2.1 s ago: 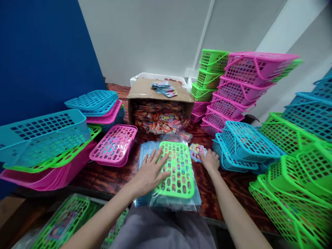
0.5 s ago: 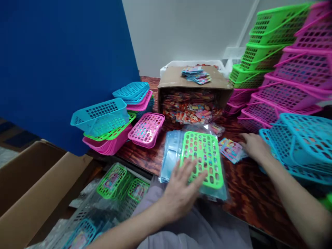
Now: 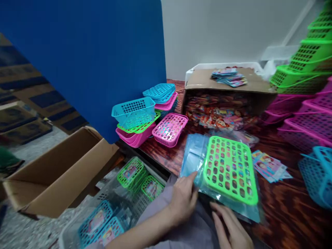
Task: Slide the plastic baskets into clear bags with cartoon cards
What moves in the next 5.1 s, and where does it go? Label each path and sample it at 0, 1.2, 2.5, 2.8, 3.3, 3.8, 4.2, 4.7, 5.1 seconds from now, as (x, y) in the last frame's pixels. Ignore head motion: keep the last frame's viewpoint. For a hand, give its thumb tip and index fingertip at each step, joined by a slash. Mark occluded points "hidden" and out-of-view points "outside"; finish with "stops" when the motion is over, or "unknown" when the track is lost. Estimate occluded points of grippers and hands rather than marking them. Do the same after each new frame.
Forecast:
pink cartoon card: (268, 165) (268, 165) (268, 165) (268, 161) outside outside (245, 248) (242, 225) (246, 204)
left hand: (196, 188)/(198, 173) (193, 187)/(195, 170) (233, 181)/(249, 169) (213, 172)/(222, 160) outside outside (227, 195)/(235, 200) (232, 189)/(235, 193) (234, 189)/(236, 193)
right hand: (214, 214)/(210, 202) (220, 201)/(220, 190) (266, 160)/(272, 157) (271, 151)/(278, 150) outside outside outside (261, 235)/(252, 246) (264, 212)/(253, 219)

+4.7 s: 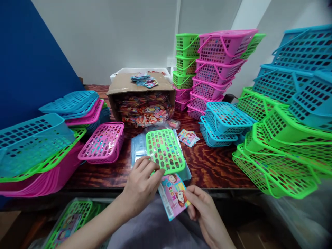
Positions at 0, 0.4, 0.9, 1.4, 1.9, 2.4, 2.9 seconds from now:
pink cartoon card: (174, 195) (171, 178) (166, 166) (164, 147) (164, 145) (165, 146) (169, 146)
left hand: (161, 172)/(165, 173) (162, 172)/(165, 173) (160, 173)/(165, 175) (159, 177)/(165, 179) (158, 179)/(165, 181) (160, 183)/(167, 182) (173, 169)/(179, 159)
right hand: (186, 191)/(187, 202) (182, 175)/(182, 183) (167, 199)/(165, 178) (159, 169)/(162, 152) (160, 164)/(159, 151) (183, 199)/(182, 186) (190, 174)/(186, 178)

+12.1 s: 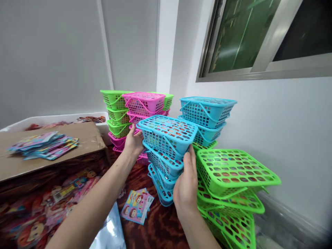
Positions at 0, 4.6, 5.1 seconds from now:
stack of two blue lidded baskets: (166, 145) (86, 232) (86, 232)
left hand: (135, 125)/(147, 128) outside outside

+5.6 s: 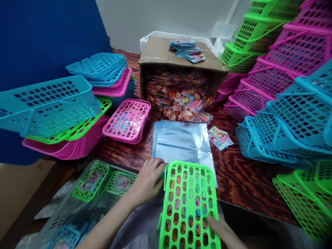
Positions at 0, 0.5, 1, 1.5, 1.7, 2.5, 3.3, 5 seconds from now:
clear plastic bag: (183, 147) (183, 147) (181, 143) (181, 140) (181, 140) (181, 140) (180, 142) (179, 143)
left hand: (162, 175)/(168, 169) (168, 161)/(168, 165) (171, 155)/(170, 160) (174, 150)/(169, 157) (173, 154)/(169, 159) (176, 148)/(177, 150) (172, 159)/(176, 160) (167, 164)/(168, 162)

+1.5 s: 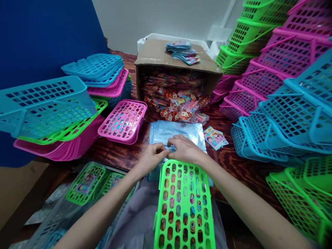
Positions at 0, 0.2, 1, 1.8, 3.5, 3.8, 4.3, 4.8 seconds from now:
left hand: (170, 150)/(165, 157) (169, 154)/(164, 159) (172, 148)/(173, 150) (168, 159)/(171, 159) (163, 164)/(164, 162) (165, 162)/(165, 164) (166, 161)/(167, 165) (164, 161)/(164, 166)
right hand: (169, 154)/(168, 148) (182, 148)/(176, 148) (178, 151)/(181, 151) (200, 154)/(196, 155) (195, 160)/(199, 159) (194, 160)/(196, 157) (202, 167)/(204, 167) (209, 172)/(205, 171)

